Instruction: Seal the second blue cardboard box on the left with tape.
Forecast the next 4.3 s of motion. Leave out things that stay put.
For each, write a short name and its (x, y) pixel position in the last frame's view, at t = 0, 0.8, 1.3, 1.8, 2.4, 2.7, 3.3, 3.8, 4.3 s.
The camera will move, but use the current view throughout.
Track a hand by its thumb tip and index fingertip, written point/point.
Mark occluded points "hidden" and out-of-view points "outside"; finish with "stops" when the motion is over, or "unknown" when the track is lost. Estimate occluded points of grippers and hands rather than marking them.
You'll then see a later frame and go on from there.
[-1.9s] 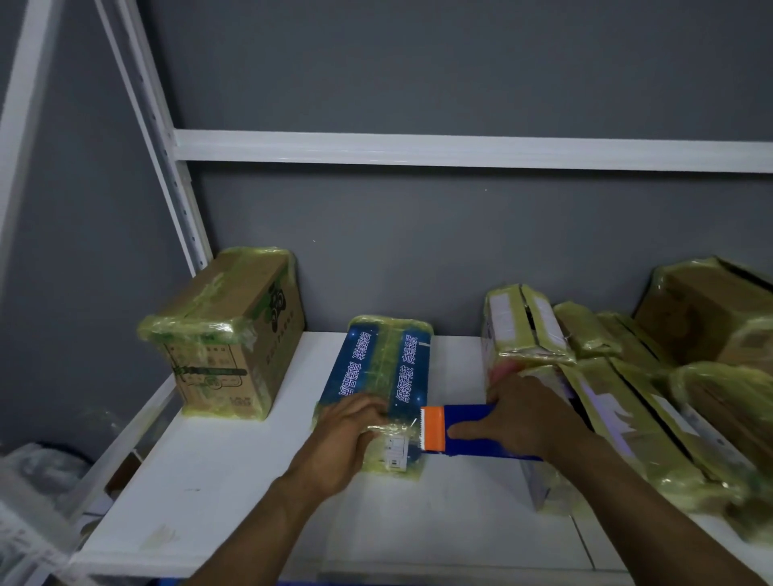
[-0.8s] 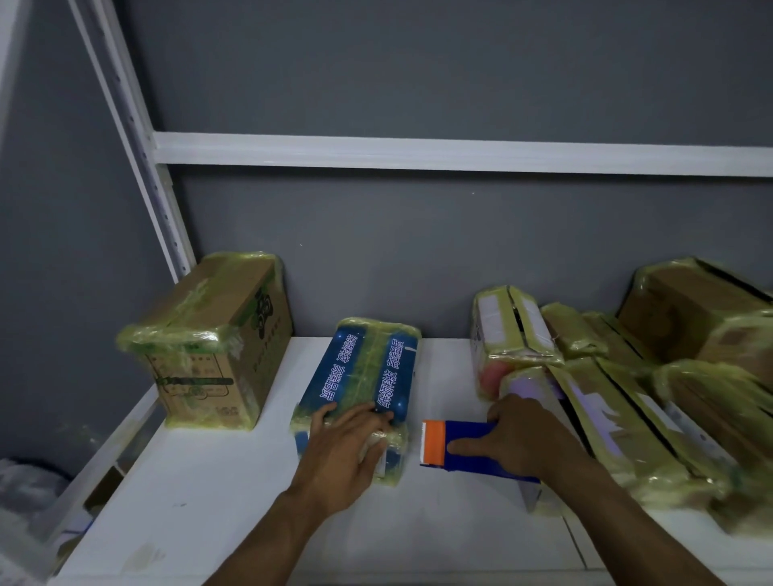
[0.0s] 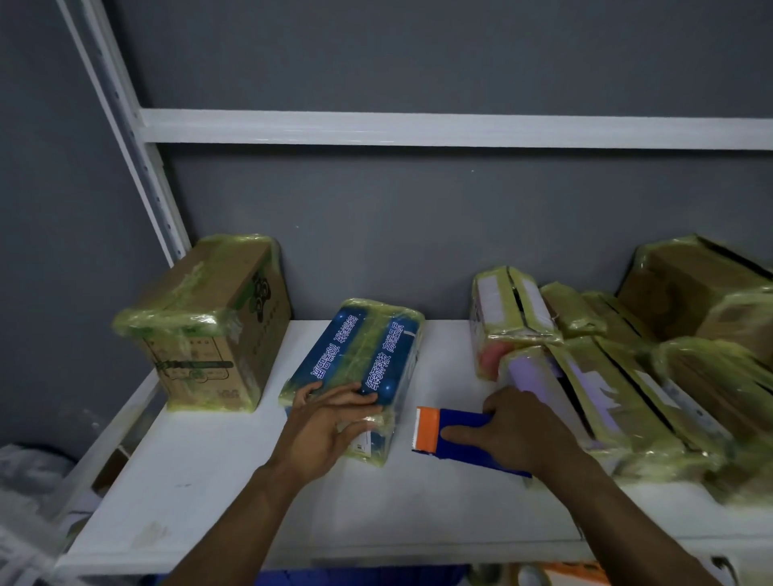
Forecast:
blue cardboard box: (356, 372) (355, 372) (349, 371) (355, 373) (355, 365) (350, 356) (313, 322) stops
blue and orange tape dispenser: (466, 439) (437, 434) (434, 429) (459, 418) (465, 417) (446, 403) (419, 367) (538, 336) (645, 342)
left hand: (370, 423)/(377, 403) (386, 431)/(379, 403) (387, 420)/(379, 402) (419, 423)/(386, 375) (377, 425)/(367, 395) (367, 407)/(365, 378) (337, 371)/(322, 332) (482, 379)/(483, 360) (586, 395)/(561, 353)
right hand: (440, 429)/(485, 433) (409, 424)/(452, 418) (410, 417)/(451, 406) (448, 403)/(485, 424) (464, 385)/(480, 431) (433, 386)/(449, 414) (410, 350)/(424, 377) (543, 316)/(543, 364) (639, 334)/(671, 371)

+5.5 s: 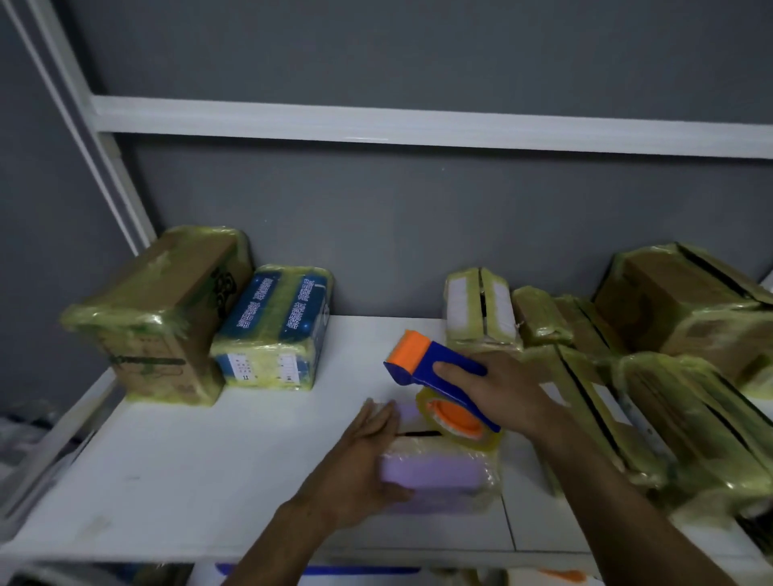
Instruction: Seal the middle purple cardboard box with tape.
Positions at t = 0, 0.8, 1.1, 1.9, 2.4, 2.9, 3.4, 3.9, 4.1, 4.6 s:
blue and orange tape dispenser: (443, 384) (428, 408) (430, 410) (440, 417) (441, 413) (437, 413) (441, 413) (431, 422) (432, 426) (426, 432)
purple cardboard box: (437, 459) (426, 472) stops
left hand: (416, 490)/(401, 403) (349, 383)/(369, 386) (363, 393)/(373, 397) (380, 409)/(393, 401) (376, 413)/(395, 410) (373, 399)/(378, 412) (315, 415)/(320, 427) (316, 433)/(323, 446) (325, 441)/(330, 458) (359, 469)/(357, 475)
right hand: (436, 361)/(452, 386) (411, 391)/(446, 410) (413, 394)/(446, 415) (426, 402)/(447, 414) (427, 396)/(448, 414) (419, 397)/(445, 410) (414, 405)/(467, 405) (396, 406)/(447, 403) (395, 414)/(445, 402) (387, 403)/(421, 390)

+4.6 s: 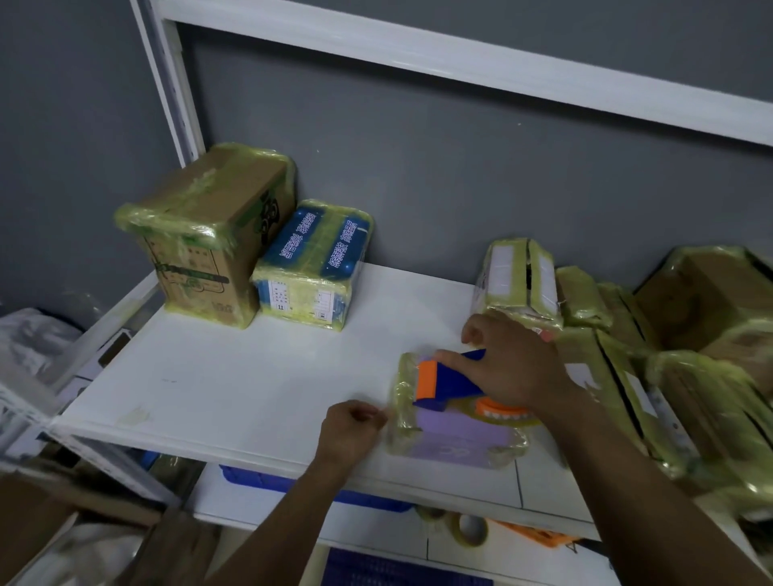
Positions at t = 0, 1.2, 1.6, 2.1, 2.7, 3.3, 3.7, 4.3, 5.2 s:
blue and orange tape dispenser: (469, 385) (433, 393) (446, 388) (463, 399) (432, 385) (455, 393) (434, 390) (435, 387) (449, 396)
purple cardboard box: (458, 419) (417, 428) (419, 424) (418, 418) (397, 409) (396, 407) (382, 398) (386, 394) (387, 381)
left hand: (388, 410)/(384, 415) (393, 431)/(396, 362) (390, 422)/(385, 362) (388, 420)/(388, 362) (381, 427)/(381, 348) (385, 420)/(381, 352) (369, 408)/(372, 341) (386, 419)/(385, 348) (385, 423)/(395, 344)
right hand: (437, 351)/(467, 347) (429, 396)/(430, 362) (441, 390)/(438, 354) (458, 386)/(455, 359) (427, 369)/(442, 342) (453, 375)/(463, 339) (431, 374)/(440, 347) (432, 371)/(444, 341) (441, 389)/(453, 362)

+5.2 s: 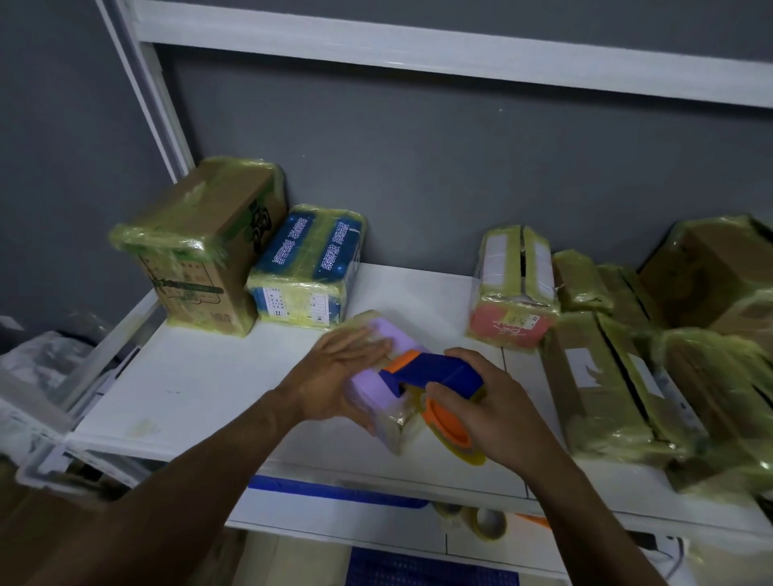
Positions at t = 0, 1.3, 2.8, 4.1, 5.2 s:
blue and orange tape dispenser: (436, 389) (469, 412) (478, 443) (460, 440) (505, 414)
purple cardboard box: (378, 378) (381, 368) (389, 357) (389, 359) (390, 352)
left hand: (381, 420)/(388, 341) (409, 422)/(409, 361) (405, 414)/(415, 360) (410, 392)/(419, 361) (420, 394)/(415, 360)
right hand: (429, 383)/(437, 355) (463, 406)/(475, 372) (465, 443)/(467, 408) (442, 430)/(443, 416) (492, 417)/(503, 414)

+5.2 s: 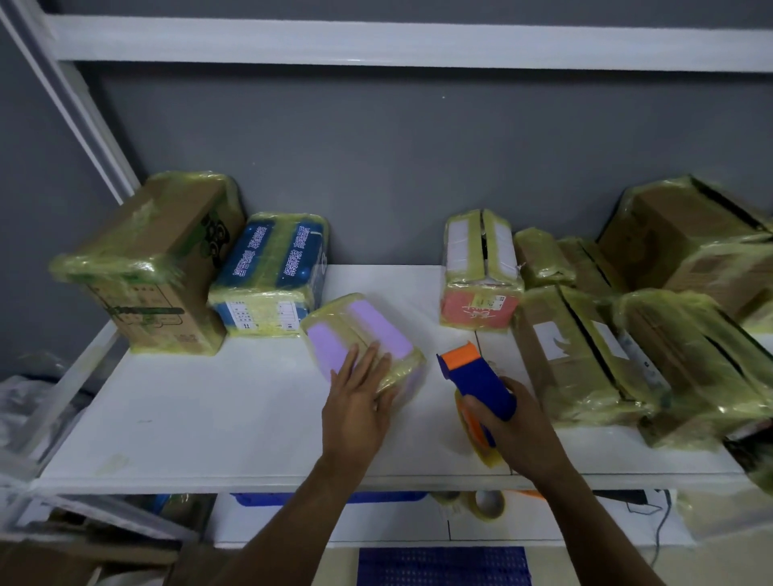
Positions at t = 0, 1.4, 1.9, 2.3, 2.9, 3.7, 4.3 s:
blue and orange tape dispenser: (478, 396) (483, 411) (466, 416) (447, 416) (440, 421) (403, 380) (405, 375)
purple cardboard box: (361, 350) (394, 339) stops
left hand: (395, 388)/(386, 355) (423, 368)/(436, 365) (403, 374)/(412, 375) (367, 368)/(373, 376) (334, 376)/(338, 377) (328, 369)/(331, 371) (357, 360)/(352, 357)
right hand: (466, 400)/(477, 396) (488, 414)/(499, 428) (469, 424)/(488, 430) (449, 423)/(476, 430) (438, 425)/(467, 429) (384, 370)/(428, 366) (387, 364)/(430, 358)

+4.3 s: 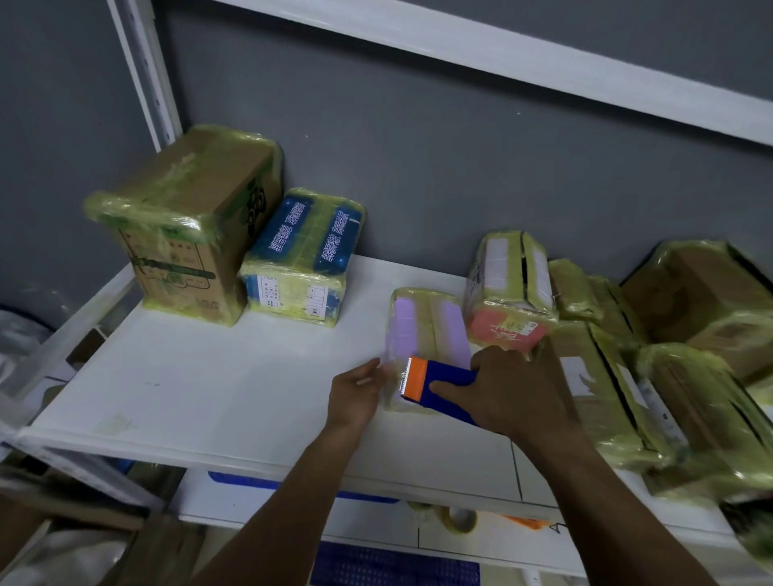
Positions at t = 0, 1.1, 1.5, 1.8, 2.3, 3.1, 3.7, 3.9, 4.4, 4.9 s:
blue and orange tape dispenser: (449, 389) (466, 388) (493, 389) (491, 410) (487, 410) (502, 424) (507, 424) (507, 425) (527, 436) (520, 434)
purple cardboard box: (428, 344) (437, 343) (439, 343) (437, 362) (437, 362) (437, 365) (440, 365) (441, 365) (445, 368) (447, 366)
left hand: (390, 362)/(386, 358) (415, 391)/(413, 360) (418, 388)/(417, 352) (415, 410)/(413, 366) (415, 403)/(423, 373) (408, 405)/(419, 390) (416, 420)/(432, 392) (425, 413)/(434, 392) (424, 409)/(438, 390) (447, 411)/(452, 397)
right hand: (434, 374)/(477, 376) (447, 381)/(486, 384) (472, 382)/(515, 382) (472, 406)/(514, 404) (467, 404)/(505, 401) (487, 419)/(524, 422) (490, 415)/(523, 417) (491, 417)/(525, 421) (513, 428)/(546, 438) (506, 425)/(541, 444)

